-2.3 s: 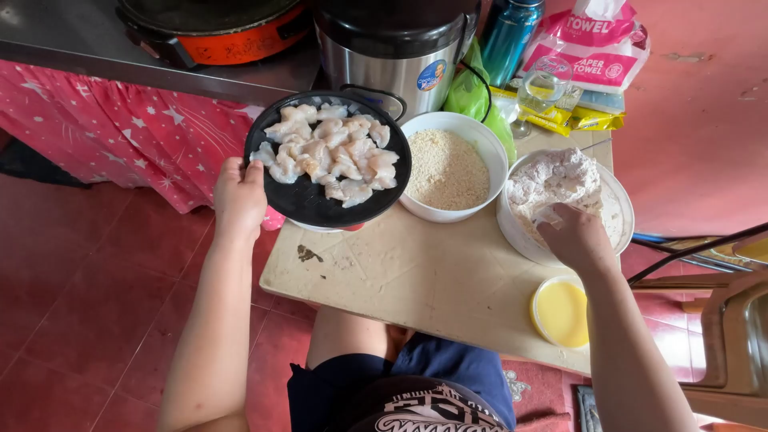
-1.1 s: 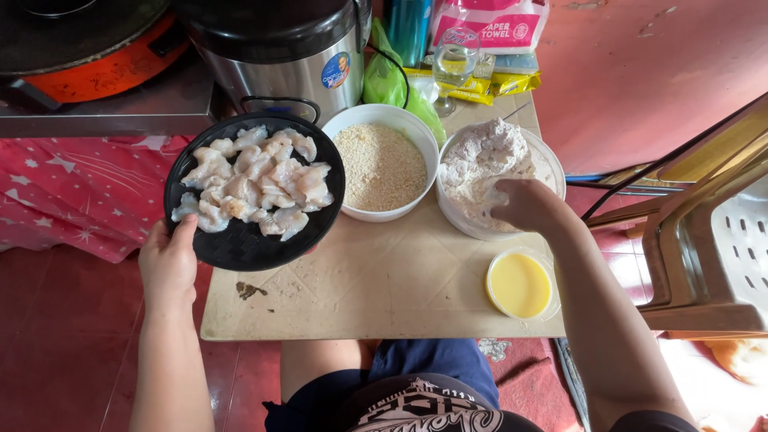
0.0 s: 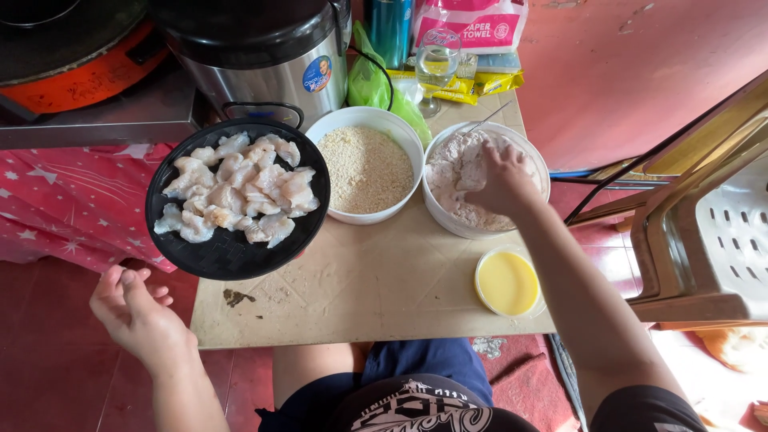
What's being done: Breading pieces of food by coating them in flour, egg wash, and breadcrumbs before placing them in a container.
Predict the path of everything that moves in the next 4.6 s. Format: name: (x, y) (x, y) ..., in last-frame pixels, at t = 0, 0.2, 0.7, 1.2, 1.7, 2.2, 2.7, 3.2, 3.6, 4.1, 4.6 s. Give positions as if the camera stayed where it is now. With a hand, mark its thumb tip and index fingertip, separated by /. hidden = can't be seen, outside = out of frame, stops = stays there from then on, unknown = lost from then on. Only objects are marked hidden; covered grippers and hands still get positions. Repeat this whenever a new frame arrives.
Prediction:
small piece of chicken: hidden hidden (474, 165) (472, 171) (490, 168) (481, 171) (510, 170) (478, 176) (495, 160) (493, 166) (494, 177)
left hand: (125, 275)/(118, 272) (129, 292)/(117, 289) (176, 309)/(149, 299) (203, 300)/(179, 291) (209, 299)/(184, 292) (207, 302)/(184, 294) (421, 262)/(422, 233) (439, 242)/(441, 210) (377, 274)/(373, 253) (376, 275)/(372, 256) (375, 279)/(374, 261)
right hand: (460, 200)/(484, 137) (482, 183)/(482, 152) (473, 188)/(484, 146) (472, 187)/(488, 134) (499, 179)/(490, 154) (508, 164)/(494, 156) (514, 177)/(515, 157) (489, 184)/(487, 166) (506, 170)/(508, 144) (500, 177)/(503, 154) (511, 177)/(506, 159)

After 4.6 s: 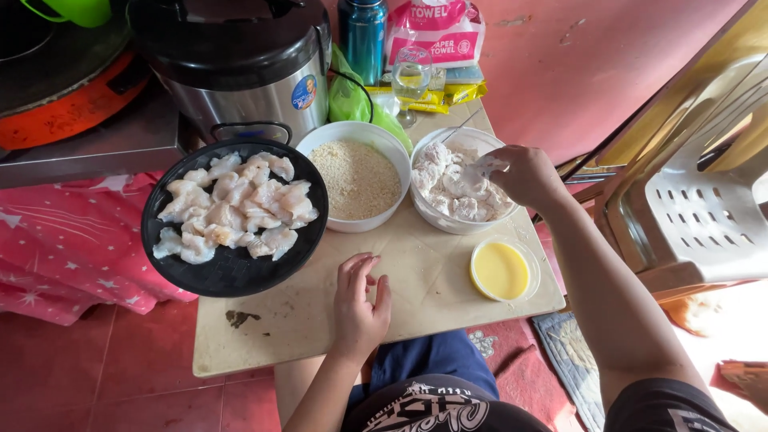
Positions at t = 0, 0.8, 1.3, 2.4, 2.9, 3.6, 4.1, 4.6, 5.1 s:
small piece of chicken: (476, 175) (472, 187) (500, 256) (500, 262) (502, 275) hidden hidden hidden hidden
left hand: (382, 279)/(380, 261) (384, 279)/(379, 259) (384, 278)/(380, 260) (385, 277)/(380, 262) (385, 277)/(380, 261) (446, 266)/(443, 254) (498, 272)/(499, 265) (500, 265)/(503, 264) (498, 273)/(497, 272)
right hand: (493, 173)/(486, 158) (488, 191)/(486, 173) (516, 250)/(505, 236) (517, 263)/(511, 250) (515, 272)/(505, 263) (557, 232)/(553, 224) (567, 247)/(564, 234) stops

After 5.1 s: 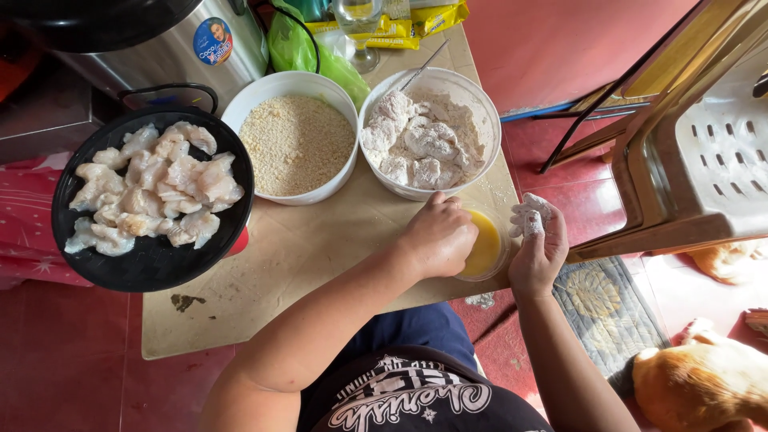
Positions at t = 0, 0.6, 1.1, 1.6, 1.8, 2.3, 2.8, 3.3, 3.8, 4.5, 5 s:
small piece of chicken: hidden (476, 232) (477, 234) (477, 244) (480, 244) (478, 240) (478, 237) (433, 242) (387, 234) (295, 120) (295, 118)
small plastic cup of egg wash: (478, 245) (478, 245) (478, 245) (478, 245) (478, 245) (478, 245) (478, 245) (437, 246) (386, 236) (380, 232) (380, 232)
left hand: (460, 246)/(461, 244) (467, 236)/(463, 234) (468, 239)/(463, 239) (469, 245)/(465, 247) (471, 245)/(467, 246) (468, 242)/(464, 243) (470, 244)/(465, 244) (418, 248)/(413, 249) (369, 245)/(364, 244) (290, 107)/(284, 106) (260, 83)/(264, 66)
right hand: (535, 214)/(532, 198) (535, 211)/(533, 197) (536, 213)/(533, 197) (538, 213)/(534, 198) (538, 212)/(533, 199) (538, 213)/(533, 197) (537, 212)/(530, 198) (497, 222)/(490, 207) (440, 228)/(431, 208) (469, 245)/(461, 225) (338, 176)/(327, 137)

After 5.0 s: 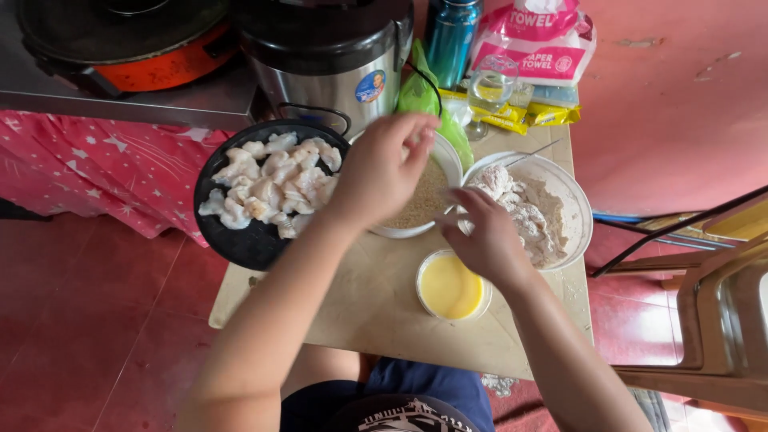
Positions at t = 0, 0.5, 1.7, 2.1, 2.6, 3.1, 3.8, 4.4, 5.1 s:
small piece of chicken: (404, 159) (404, 157) hidden hidden hidden hidden hidden hidden (403, 180)
left hand: (431, 136)/(439, 124) (340, 292)/(346, 278) (342, 296)/(345, 284) stops
right hand: (442, 223)/(445, 188) (409, 211)/(409, 199) (394, 170)/(405, 135) (385, 216)/(377, 175) (418, 157)/(424, 131) (407, 168)/(408, 158) (432, 174)/(433, 169) (402, 197)/(392, 174) (407, 180)/(407, 165)

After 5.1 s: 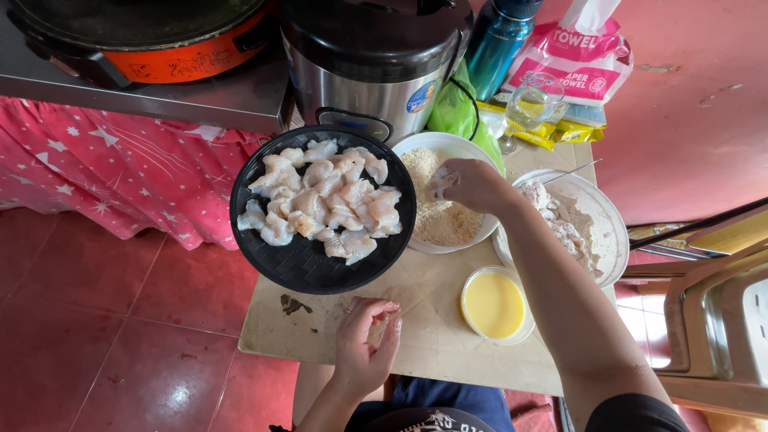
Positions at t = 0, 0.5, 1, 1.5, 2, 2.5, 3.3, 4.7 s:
left hand: (397, 321)/(397, 309) (396, 321)/(396, 309) (395, 321)/(396, 309) (395, 320)/(396, 308) (396, 320)/(396, 308) (396, 320)/(397, 308) (395, 320)/(396, 310) (277, 264)/(271, 279)
right hand: (444, 194)/(441, 179) (443, 205)/(447, 169) (455, 178)/(447, 162) (450, 217)/(445, 204) (436, 214)/(433, 198) (423, 185)/(430, 150) (435, 206)/(441, 179) (428, 220)/(424, 189)

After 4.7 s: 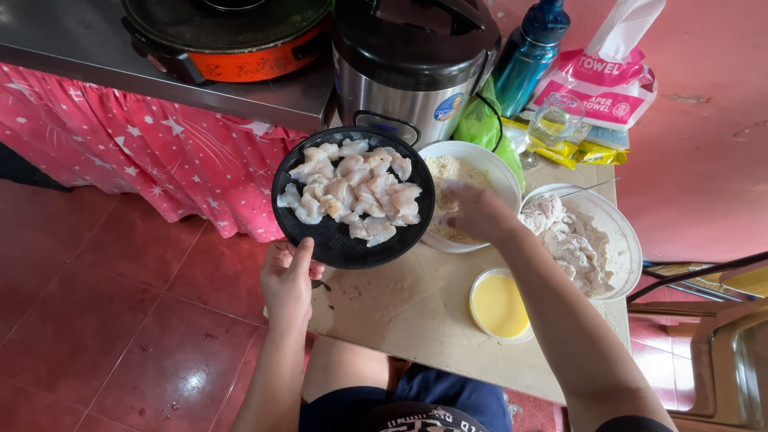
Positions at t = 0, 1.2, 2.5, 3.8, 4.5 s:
black plate of raw chicken pieces: (353, 198) (244, 218) (169, 244) (344, 263) (395, 321)
small piece of chicken: hidden hidden (350, 158) hidden (362, 179)
left hand: (307, 240)/(300, 253) (189, 282)/(186, 297) (132, 322)/(123, 326) (264, 307)/(257, 320) (310, 342)/(307, 348)
right hand: (447, 219)/(445, 191) (469, 191)/(468, 178) (366, 161)/(366, 156) (579, 240)/(581, 222) (580, 255)/(581, 243)

